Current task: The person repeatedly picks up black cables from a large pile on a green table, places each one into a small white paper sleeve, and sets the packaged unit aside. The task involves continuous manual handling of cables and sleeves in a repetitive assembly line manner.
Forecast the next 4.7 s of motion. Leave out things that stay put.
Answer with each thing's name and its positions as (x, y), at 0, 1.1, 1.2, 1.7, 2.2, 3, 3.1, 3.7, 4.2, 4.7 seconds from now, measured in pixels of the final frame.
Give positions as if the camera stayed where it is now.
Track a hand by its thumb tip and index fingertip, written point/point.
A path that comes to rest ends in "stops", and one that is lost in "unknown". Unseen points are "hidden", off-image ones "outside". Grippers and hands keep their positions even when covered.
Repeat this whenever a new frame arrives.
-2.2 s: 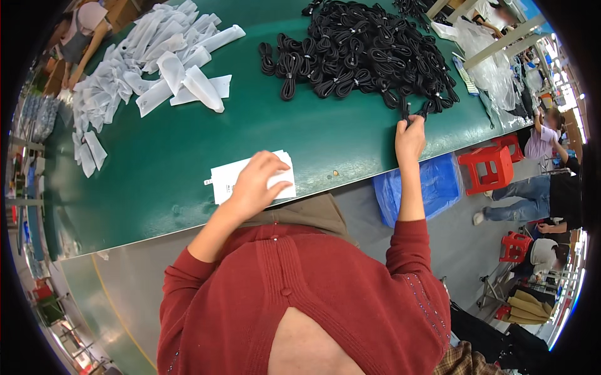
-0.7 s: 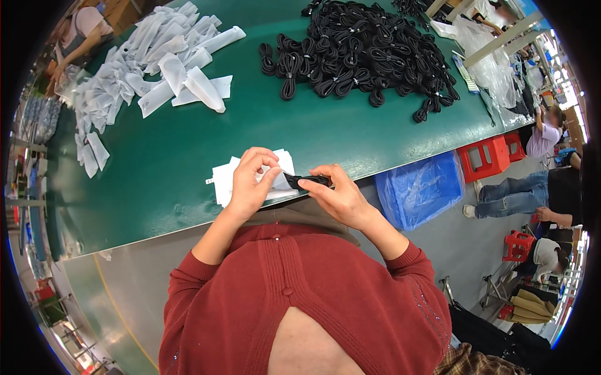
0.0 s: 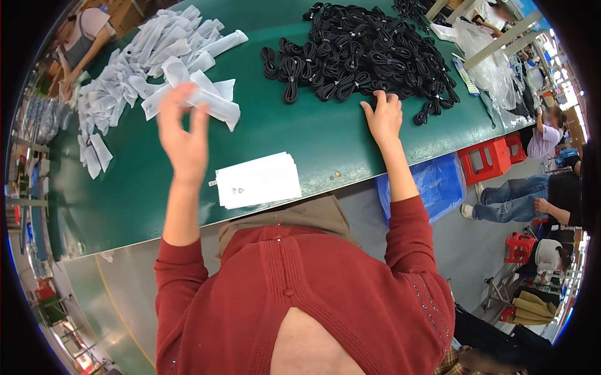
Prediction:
coiled black cable: (378, 96) (312, 185) (315, 186) (321, 189) (301, 188) hidden hidden hidden hidden hidden
white paper sleeve: (212, 105) (201, 119) stops
white paper sleeve: (258, 180) (256, 181) (256, 182) (260, 184) (264, 185) (272, 134) (268, 118) (209, 98) stops
left hand: (203, 103)/(194, 87) (284, 177)/(281, 176) (287, 183)/(285, 181) (292, 192)/(289, 190) (287, 176)/(282, 174) (266, 114)/(269, 117) (248, 90)/(254, 88) (212, 257)/(214, 263) (227, 184)/(229, 191) (224, 218)/(228, 224)
right hand: (367, 102)/(379, 92) (331, 178)/(323, 178) (331, 173)/(322, 180) (336, 167)/(324, 183) (308, 192)/(306, 182) (289, 138)/(289, 127) (297, 129)/(294, 124) (342, 226)/(342, 231) (337, 223)/(337, 228) (344, 211)/(344, 215)

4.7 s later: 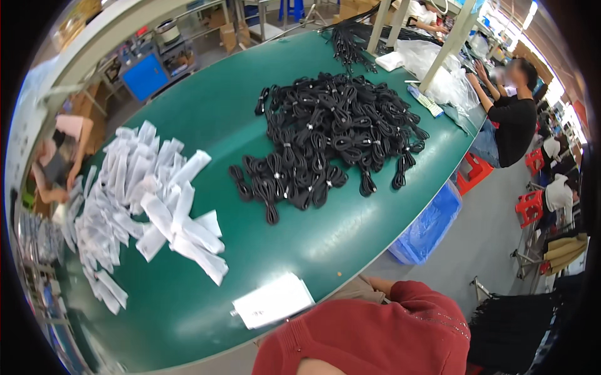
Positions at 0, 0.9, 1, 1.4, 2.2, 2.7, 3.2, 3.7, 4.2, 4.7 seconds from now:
coiled black cable: hidden (311, 188) (311, 193) (312, 261) (323, 281) (297, 282) (289, 272) hidden hidden hidden
coiled black cable: hidden hidden hidden (312, 196) (312, 196) (312, 196) (312, 196) (318, 188) (320, 270) (318, 285)
white paper sleeve: (273, 301) (273, 301) (273, 301) (270, 298) (274, 298) (274, 293) (270, 280) (212, 251) stops
left hand: (247, 314)/(252, 317) (301, 297)/(296, 291) (302, 291)/(297, 287) (298, 285)/(295, 286) (300, 292)/(299, 292) (288, 285)/(282, 285) (274, 278)/(272, 277) (278, 291)/(269, 280) (295, 286)/(293, 286) (299, 290)/(296, 291)
right hand: (354, 276)/(356, 277) (328, 184)/(323, 174) (324, 199)/(322, 187) (319, 268)/(309, 250) (326, 284)/(314, 276) (312, 283)/(299, 281) (290, 277)/(296, 265) (310, 204)/(316, 190) (325, 272)/(316, 260) (321, 282)/(312, 276)

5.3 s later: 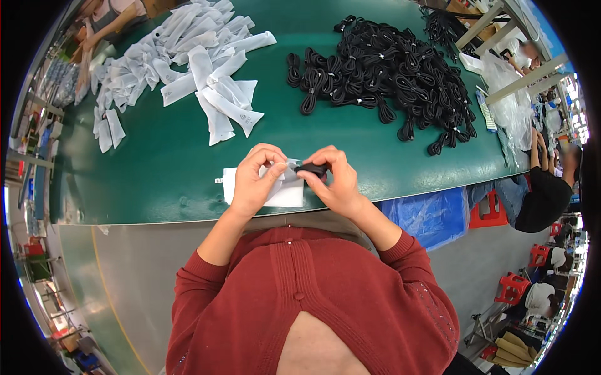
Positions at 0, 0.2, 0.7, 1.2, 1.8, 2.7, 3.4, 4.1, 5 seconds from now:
coiled black cable: (310, 171) (298, 158) hidden hidden hidden hidden hidden hidden hidden
coiled black cable: (311, 92) (311, 92) (311, 92) (313, 96) (321, 160) (311, 185) (302, 173) (290, 147) (277, 139)
white paper sleeve: (271, 179) (272, 180) (282, 143) (268, 62) stops
white paper sleeve: hidden hidden (249, 154) (261, 174) (264, 175) (263, 178) (267, 169) (269, 160) (272, 161)
left hand: (285, 166)/(280, 166) (277, 158)/(277, 161) (225, 138)/(231, 136) (294, 189)/(294, 182) (286, 181)/(285, 179) (281, 175)/(280, 175) (288, 170)/(285, 166) (277, 141)/(277, 143) (273, 125)/(283, 125)
right hand: (299, 175)/(316, 161) (290, 169)/(303, 153) (286, 119)/(289, 125) (320, 98)/(310, 90) (318, 172)/(316, 155) (316, 194)/(312, 177) (308, 176)/(308, 162) (286, 162)/(297, 151) (283, 155)/(279, 148)

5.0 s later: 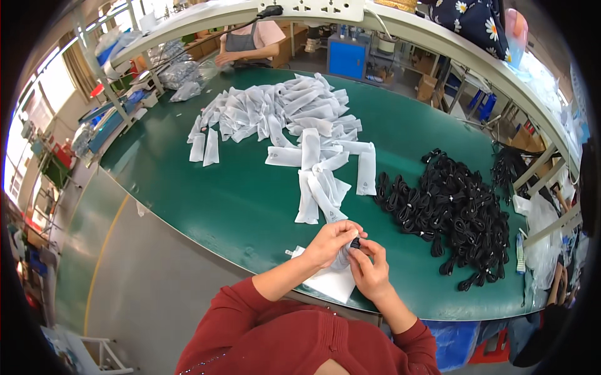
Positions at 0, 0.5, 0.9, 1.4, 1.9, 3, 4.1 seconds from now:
coiled black cable: hidden hidden (385, 185) (389, 228) (383, 236) (370, 285) (364, 274)
white paper sleeve: (341, 257) (361, 250) (303, 168) stops
white paper sleeve: hidden (319, 277) (319, 277) (319, 277) (319, 277) (323, 272) (336, 268)
left hand: (355, 231)/(361, 232) (366, 261)/(370, 244) (343, 221)/(339, 191) (324, 292)/(335, 262) (340, 276)/(342, 270) (342, 275)/(339, 273) (346, 269)/(343, 265)
right hand: (351, 256)/(353, 250) (372, 230)/(378, 231) (378, 195)/(389, 180) (389, 244)/(392, 227) (384, 249)/(384, 236) (375, 292)/(376, 281) (360, 277)/(370, 264)

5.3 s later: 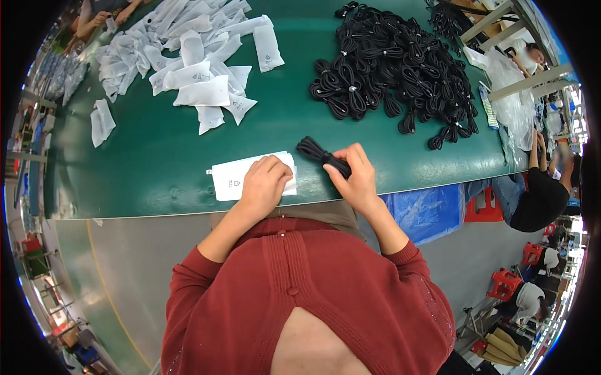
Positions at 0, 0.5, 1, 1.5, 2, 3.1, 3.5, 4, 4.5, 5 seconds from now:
coiled black cable: (324, 157) (317, 186) hidden hidden hidden hidden hidden hidden hidden hidden
coiled black cable: (336, 104) (336, 104) (336, 104) (338, 111) (315, 179) hidden hidden hidden hidden hidden
coiled black cable: hidden hidden hidden hidden hidden (334, 123) (324, 170) (319, 184) (309, 173) hidden
white paper sleeve: (254, 176) (265, 174) (251, 126) (232, 63) stops
white paper sleeve: hidden hidden (254, 178) (254, 178) (254, 177) (228, 81) stops
white paper sleeve: hidden hidden hidden hidden hidden (254, 176) (255, 177) (263, 173) (260, 172) (244, 130)
left hand: (287, 176)/(286, 173) (287, 176)/(285, 174) (226, 104)/(232, 102) (289, 181)/(289, 173) (283, 173)/(280, 171) (292, 179)/(291, 171) (286, 172)/(283, 171) (289, 179)/(287, 177) (280, 172)/(276, 170) (223, 116)/(227, 112)
right hand: (328, 166)/(337, 156) (319, 189)/(325, 179) (331, 120)/(336, 104) (343, 126)/(345, 113) (322, 187)/(321, 170) (337, 129)/(346, 121) (341, 164)/(338, 171) (331, 170)/(327, 185) (313, 179)/(313, 165) (323, 142)/(319, 122)

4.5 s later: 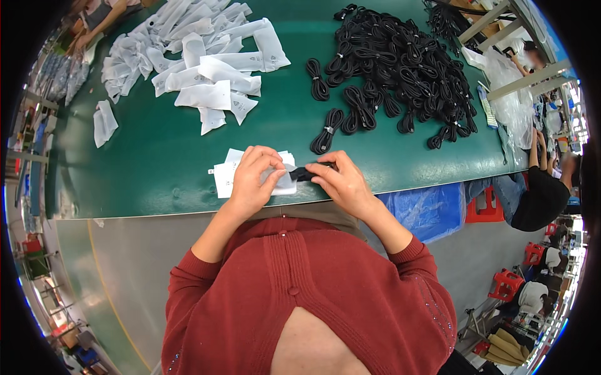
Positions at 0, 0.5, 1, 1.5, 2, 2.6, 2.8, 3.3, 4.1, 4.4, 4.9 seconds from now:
coiled black cable: (328, 130) (328, 130) (320, 135) (316, 178) (294, 164) hidden hidden hidden hidden hidden hidden
coiled black cable: (361, 108) (361, 108) (361, 108) (361, 108) (361, 108) (345, 122) (328, 158) (316, 185) hidden hidden hidden
coiled black cable: hidden hidden hidden hidden hidden (355, 111) (355, 111) (355, 111) (359, 109) (344, 119) (321, 149)
white paper sleeve: (262, 171) (247, 128) (194, 110) stops
white paper sleeve: hidden (256, 175) (256, 175) (255, 175) (264, 162) (224, 103) stops
white paper sleeve: hidden hidden hidden hidden hidden (255, 175) (255, 174) (264, 173) (213, 78) (192, 68) (173, 88)
left hand: (281, 171)/(278, 169) (226, 114)/(230, 111) (288, 178)/(287, 173) (281, 173)/(279, 171) (280, 163)/(276, 161) (291, 183)/(289, 175) (289, 180)/(286, 176) (290, 182)/(287, 179) (195, 68)/(199, 67) (173, 55)/(166, 50) (290, 177)/(288, 174)
right hand: (314, 178)/(314, 164) (324, 141)/(320, 121) (319, 147)/(332, 134) (322, 189)/(328, 176) (298, 186)/(294, 158) (359, 129)/(354, 119) (329, 169)/(329, 153) (316, 183)/(312, 179) (350, 129)/(359, 113) (351, 138)/(353, 117) (335, 159)/(329, 145)

